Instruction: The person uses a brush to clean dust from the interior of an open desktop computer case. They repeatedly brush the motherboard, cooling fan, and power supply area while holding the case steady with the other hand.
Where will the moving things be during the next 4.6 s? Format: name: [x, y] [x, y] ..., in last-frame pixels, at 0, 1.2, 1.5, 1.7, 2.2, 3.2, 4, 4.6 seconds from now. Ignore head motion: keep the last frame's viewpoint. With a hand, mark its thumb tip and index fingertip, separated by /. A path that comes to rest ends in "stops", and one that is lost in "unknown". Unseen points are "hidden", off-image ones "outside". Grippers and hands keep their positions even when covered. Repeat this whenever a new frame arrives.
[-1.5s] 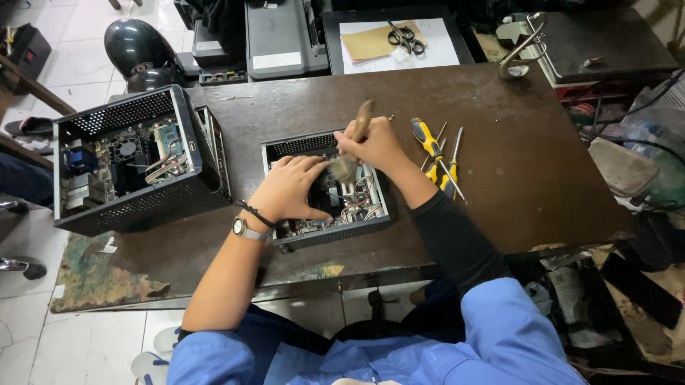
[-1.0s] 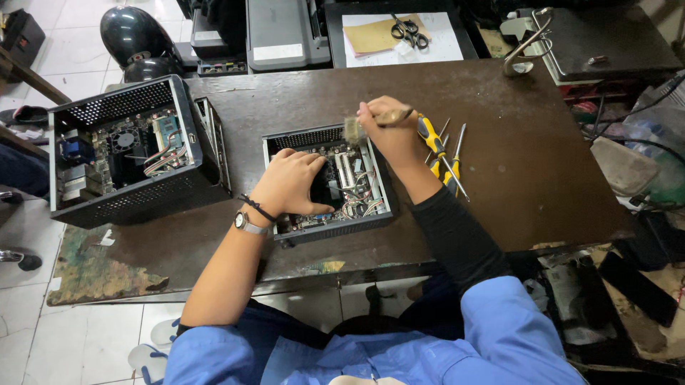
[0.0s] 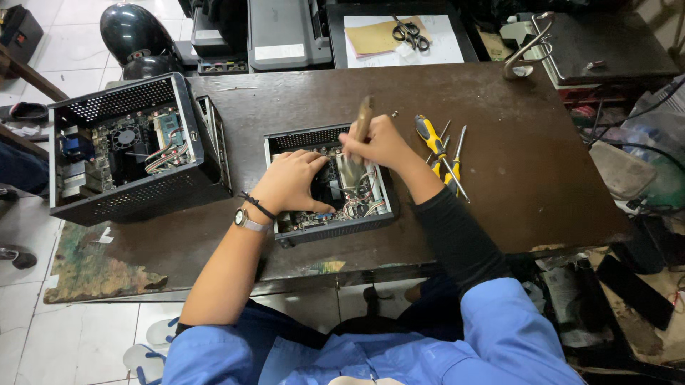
wooden-handled paintbrush: [358, 141] [355, 137] [358, 140] [375, 122] [435, 161] [370, 135] [357, 153] [363, 165]
left hand: [329, 213]/[327, 162] [329, 213]/[327, 161] [331, 215]/[328, 162] [330, 198]/[333, 152] [365, 213]/[359, 201] [368, 209]/[350, 180] stops
right hand: [339, 141]/[346, 157] [340, 136]/[354, 146] [344, 137]/[356, 145] [359, 119]/[361, 129] [417, 160]/[423, 141] [360, 144]/[367, 140] [347, 161]/[357, 161] [354, 169]/[357, 166]

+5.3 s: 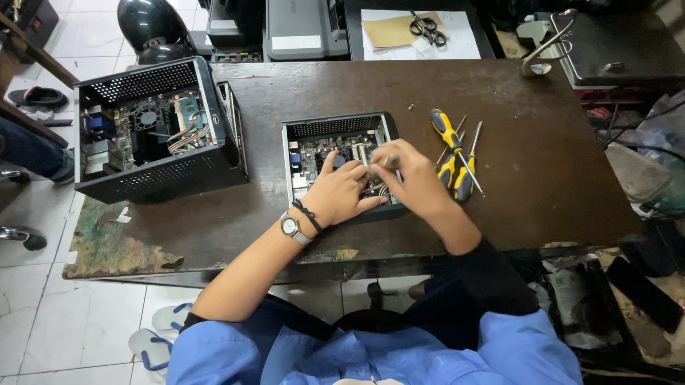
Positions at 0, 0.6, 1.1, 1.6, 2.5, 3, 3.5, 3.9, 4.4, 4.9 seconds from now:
wooden-handled paintbrush: [382, 165] [392, 163] [395, 147] [427, 148] [424, 153] [424, 146] [475, 140] [463, 152] [461, 171] [472, 170]
left hand: [381, 201]/[366, 178] [381, 198]/[366, 181] [379, 198]/[368, 181] [377, 174]/[376, 145] [360, 165]/[356, 124] [361, 161]/[358, 125] [361, 185]/[376, 156] [368, 204]/[378, 188] [358, 185]/[368, 173] [368, 176]/[364, 168]
right hand: [374, 166]/[374, 162] [381, 163]/[383, 162] [387, 146]/[385, 145] [411, 146]/[412, 145] [410, 151]/[409, 150] [412, 143]/[409, 145] [463, 134]/[462, 138] [447, 146]/[446, 149] [449, 165]/[448, 164] [463, 162]/[461, 165]

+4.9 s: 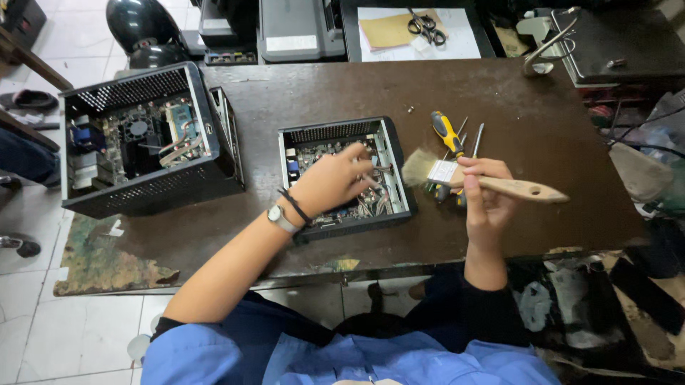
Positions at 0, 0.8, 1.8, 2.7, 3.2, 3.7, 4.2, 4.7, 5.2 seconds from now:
wooden-handled paintbrush: [482, 181] [436, 184] [415, 189] [431, 181] [419, 178] [354, 112] [356, 116] [349, 119] [343, 118]
left hand: [372, 186]/[367, 176] [364, 188]/[366, 187] [356, 181]/[353, 186] [358, 183]/[351, 187] [359, 191]/[359, 189] [313, 143]/[317, 117] [309, 139]/[306, 116] [289, 118]/[304, 112] [284, 118]/[303, 115]
right hand: [472, 173]/[469, 175] [418, 180]/[417, 180] [397, 191]/[395, 190] [419, 178]/[418, 180] [402, 176]/[405, 186] [340, 120]/[342, 111] [350, 128]/[356, 114] [346, 129]/[351, 117] [348, 128]/[352, 119]

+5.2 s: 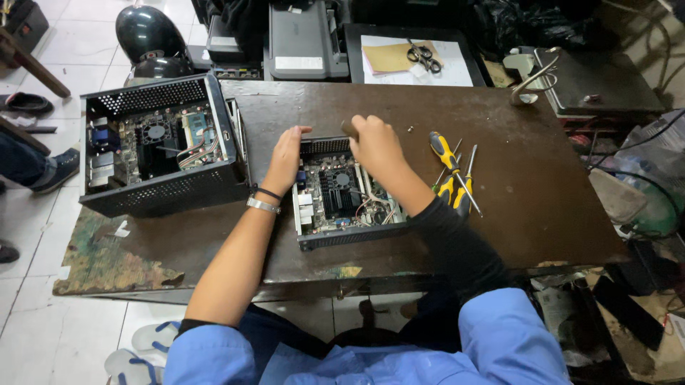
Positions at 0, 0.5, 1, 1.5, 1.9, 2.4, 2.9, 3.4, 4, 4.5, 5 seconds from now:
wooden-handled paintbrush: [350, 132] [356, 126] [336, 141] [337, 137] [336, 161] [333, 148] [326, 159] [327, 172] [328, 185] [330, 200] [323, 203]
right hand: [354, 141]/[358, 133] [361, 138]/[366, 131] [324, 147]/[331, 144] [325, 148]/[322, 141] [323, 178]/[315, 170] [321, 164]/[321, 158] [318, 168]/[315, 157] [318, 181]/[316, 173] [322, 198]/[316, 192] [321, 212]/[315, 207] [315, 223]/[314, 219]

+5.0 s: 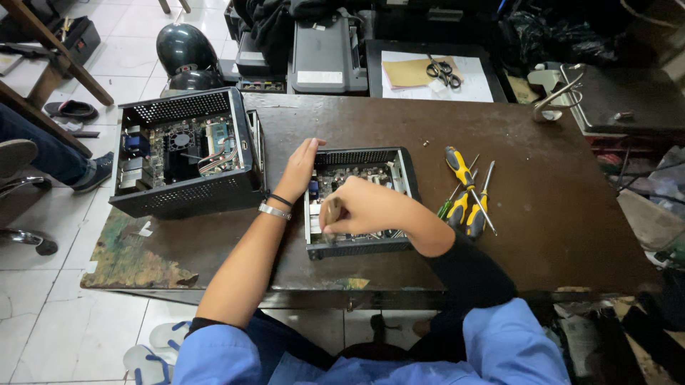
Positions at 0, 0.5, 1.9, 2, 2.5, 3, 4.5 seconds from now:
wooden-handled paintbrush: [332, 214] [372, 159] [384, 159] [377, 164] [378, 165] [375, 162] [384, 151]
left hand: [314, 140]/[327, 141] [332, 154]/[331, 141] [340, 178]/[343, 173] [340, 178]/[343, 174] [340, 179]/[343, 176] [338, 178]/[348, 169] [361, 200]/[362, 179]
right hand: [323, 233]/[322, 229] [367, 165]/[362, 161] [372, 159]/[368, 168] [372, 161]/[368, 165] [371, 166]/[367, 170] [364, 159]/[368, 168] [370, 146]/[376, 152]

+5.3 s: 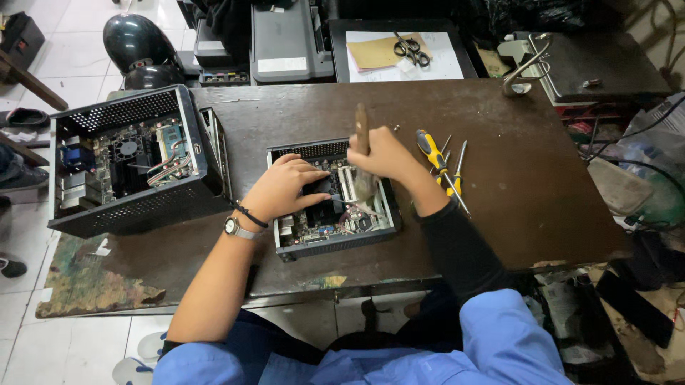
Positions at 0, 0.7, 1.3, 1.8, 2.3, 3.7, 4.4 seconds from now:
wooden-handled paintbrush: [363, 149] [365, 141] [360, 146] [367, 141] [363, 147] [360, 170] [347, 173]
left hand: [328, 198]/[327, 177] [329, 199]/[328, 178] [329, 199]/[328, 178] [328, 200]/[327, 179] [327, 200]/[328, 178] [323, 221]/[335, 220] [324, 218]/[337, 221]
right hand: [349, 157]/[365, 161] [351, 137]/[364, 145] [344, 140]/[358, 149] [356, 131]/[367, 148] [345, 148]/[352, 157] [345, 175]/[348, 182] [330, 174]/[342, 179]

